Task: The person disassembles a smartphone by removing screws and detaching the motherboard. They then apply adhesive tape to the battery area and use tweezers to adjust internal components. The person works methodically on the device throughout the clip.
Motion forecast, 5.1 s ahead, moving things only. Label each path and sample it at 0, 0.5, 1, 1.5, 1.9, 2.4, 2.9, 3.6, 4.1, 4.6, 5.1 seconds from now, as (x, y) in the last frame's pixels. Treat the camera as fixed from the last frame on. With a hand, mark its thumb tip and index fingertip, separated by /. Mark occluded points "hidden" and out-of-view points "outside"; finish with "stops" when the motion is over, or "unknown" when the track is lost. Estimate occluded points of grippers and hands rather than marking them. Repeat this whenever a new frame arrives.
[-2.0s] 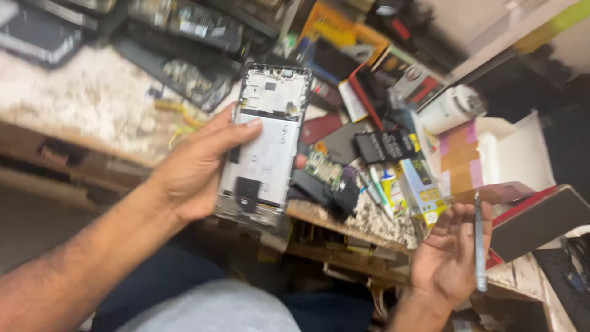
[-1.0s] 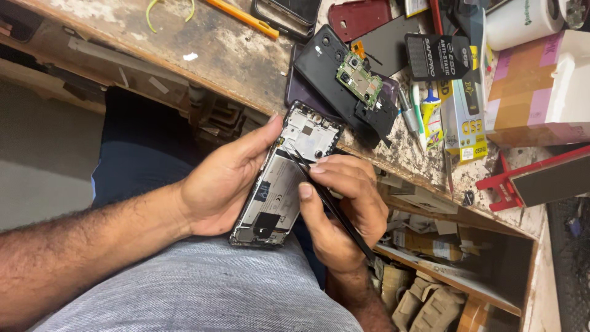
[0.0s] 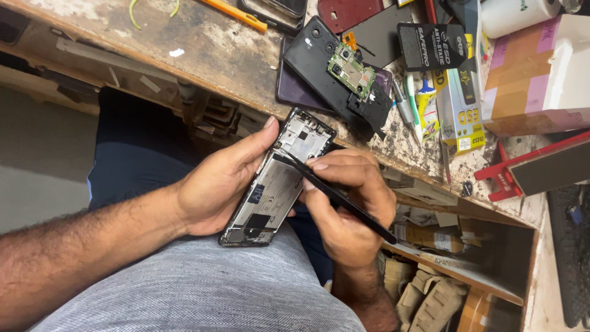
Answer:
opened smartphone frame with battery: (278, 178) (280, 175) (279, 178) (280, 180) (278, 184) (274, 180) (273, 188) (258, 202) stops
black tweezers: (337, 197) (319, 221) (320, 221) (335, 193) (332, 182) (356, 180) (358, 204) (350, 201) (347, 199) (342, 201) (339, 204)
left hand: (269, 123)/(314, 170) (263, 129)/(317, 163) (263, 136)/(315, 158) (260, 137)/(310, 149) (259, 137)/(314, 159) (250, 125)/(309, 152) (263, 127)/(319, 171) (258, 128)/(317, 174) (258, 131)/(313, 184) (262, 134)/(312, 187) (265, 137)/(313, 189)
right hand: (309, 178)/(323, 174) (296, 191)/(313, 195) (296, 192)/(313, 196) (312, 182)/(326, 179) (312, 177)/(324, 171) (340, 175)/(349, 161) (338, 191)/(348, 168) (322, 188)/(329, 178) (312, 190)/(319, 183) (312, 196)/(319, 190) (312, 196)/(319, 193)

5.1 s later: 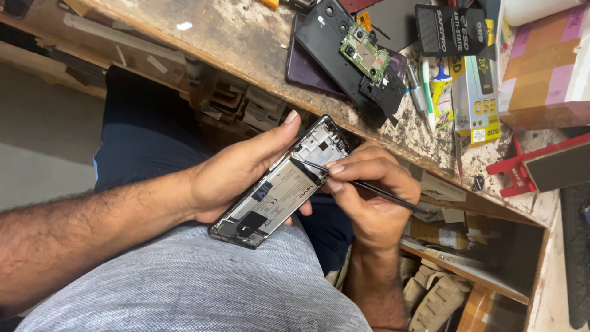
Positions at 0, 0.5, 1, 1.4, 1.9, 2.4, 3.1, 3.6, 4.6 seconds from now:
black tweezers: (360, 184) (400, 191) (336, 176) (335, 178) (334, 173) (324, 173) (328, 175) (331, 171) (332, 152)
left hand: (290, 116)/(332, 170) (286, 113)/(333, 153) (289, 124)/(326, 163) (287, 123)/(320, 170) (285, 124)/(321, 169) (281, 126)/(324, 167) (279, 124)/(329, 161) (279, 125)/(325, 169) (256, 145)/(311, 181)
right hand: (332, 176)/(339, 173) (374, 181)/(374, 160) (294, 158)/(308, 144) (294, 159)/(305, 151) (291, 159)/(301, 150) (298, 149)/(303, 149) (294, 157)/(300, 146) (294, 160)/(300, 150) (315, 139)/(308, 125)

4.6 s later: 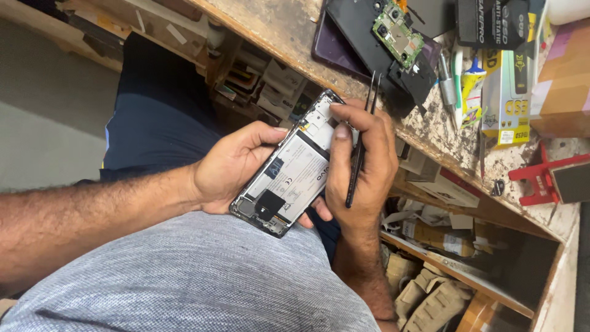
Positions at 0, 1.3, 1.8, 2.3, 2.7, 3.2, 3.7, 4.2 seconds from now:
opened smartphone frame with battery: (295, 166) (290, 161) (277, 183) (278, 186) (280, 188) (281, 192) stops
black tweezers: (361, 141) (384, 134) (398, 168) (381, 172) (391, 172) (403, 165) (392, 175) (399, 155)
left hand: (279, 128)/(333, 171) (286, 107)/(334, 160) (286, 117)/(324, 187) (289, 120)/(324, 185) (295, 118)/(323, 186) (304, 120)/(326, 192) (302, 121)/(329, 194) (307, 126)/(330, 198)
right hand: (343, 126)/(338, 111) (364, 126)/(359, 111) (375, 156)/(382, 135) (341, 163)/(348, 153) (347, 161)/(361, 149) (350, 160)/(365, 140) (349, 165)/(362, 162) (362, 156)/(369, 148)

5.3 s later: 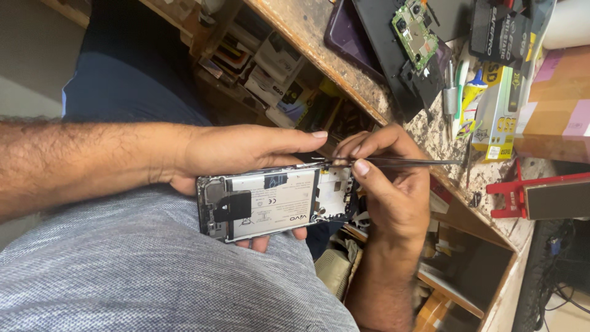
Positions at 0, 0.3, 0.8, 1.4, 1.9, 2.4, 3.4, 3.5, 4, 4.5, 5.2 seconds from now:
opened smartphone frame with battery: (277, 200) (277, 201) (280, 194) (282, 192) (282, 187) (288, 178) (290, 177) (289, 177) (296, 164) (332, 124) (325, 109)
black tweezers: (387, 162) (386, 163) (433, 182) (371, 183) (404, 198) (374, 217) (344, 209) (344, 210) (357, 213) (353, 203) (324, 203)
left hand: (316, 135)/(321, 204) (316, 135)/(323, 200) (315, 124)/(328, 199) (313, 125)/(318, 196) (312, 118)/(326, 191) (311, 111)/(334, 178) (309, 110)/(331, 179) (311, 111)/(332, 181) (304, 104)/(338, 160) (297, 92)/(361, 107) (287, 78)/(354, 80)
right hand: (356, 165)/(363, 155) (356, 165)/(362, 160) (412, 179)/(415, 165) (327, 169)/(343, 152) (385, 195)/(380, 161) (358, 192)/(372, 187) (320, 184)/(340, 185) (320, 186)/(340, 186) (340, 191)/(360, 184) (331, 179)/(353, 173) (299, 170)/(326, 166)

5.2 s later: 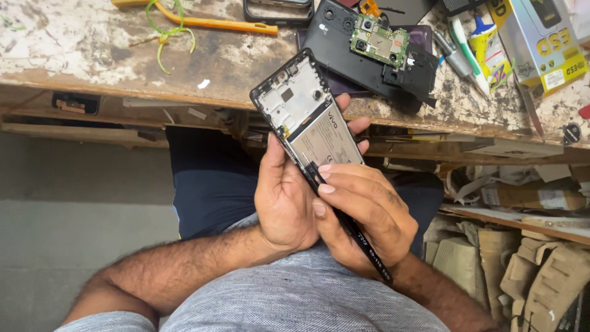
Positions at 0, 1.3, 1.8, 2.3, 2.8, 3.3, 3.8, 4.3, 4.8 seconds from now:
opened smartphone frame with battery: (316, 134) (309, 127) (304, 124) (300, 124) (297, 126) stops
black tweezers: (345, 219) (335, 210) (333, 204) (330, 202) stops
left hand: (271, 128)/(331, 96) (266, 123)/(323, 85) (263, 121)/(314, 84) (261, 123)/(309, 84) (260, 128)/(306, 85) (258, 128)/(304, 85) (259, 128)/(303, 86) (259, 130)/(303, 90) (257, 130)/(302, 91)
right hand: (313, 198)/(328, 187) (301, 193)/(318, 180) (303, 188)/(317, 176) (300, 184)/(316, 171) (298, 186)/(311, 178) (300, 186)/(312, 176) (301, 183)/(313, 175) (300, 186)/(309, 178) (302, 185)/(308, 178)

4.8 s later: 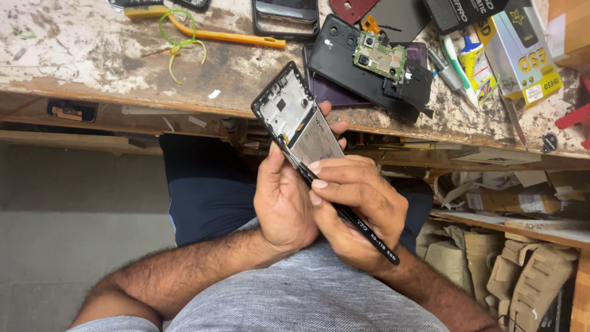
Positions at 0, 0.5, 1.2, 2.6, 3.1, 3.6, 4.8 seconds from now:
opened smartphone frame with battery: (306, 140) (320, 148) (336, 167) (322, 179) (328, 168) (320, 139) (327, 137)
black tweezers: (340, 208) (407, 163) (408, 155) (389, 190) (382, 193) (388, 174) (371, 215)
left hand: (272, 141)/(313, 105) (280, 137)/(343, 120) (296, 159)/(342, 149) (297, 161)/(344, 158) (302, 154)/(347, 155) (282, 136)/(347, 111) (265, 141)/(344, 103)
right hand: (315, 193)/(324, 187) (372, 155)/(385, 139) (366, 142)/(389, 130) (372, 181)/(379, 154) (356, 186)/(362, 170) (367, 178)/(379, 161) (331, 196)/(351, 188)

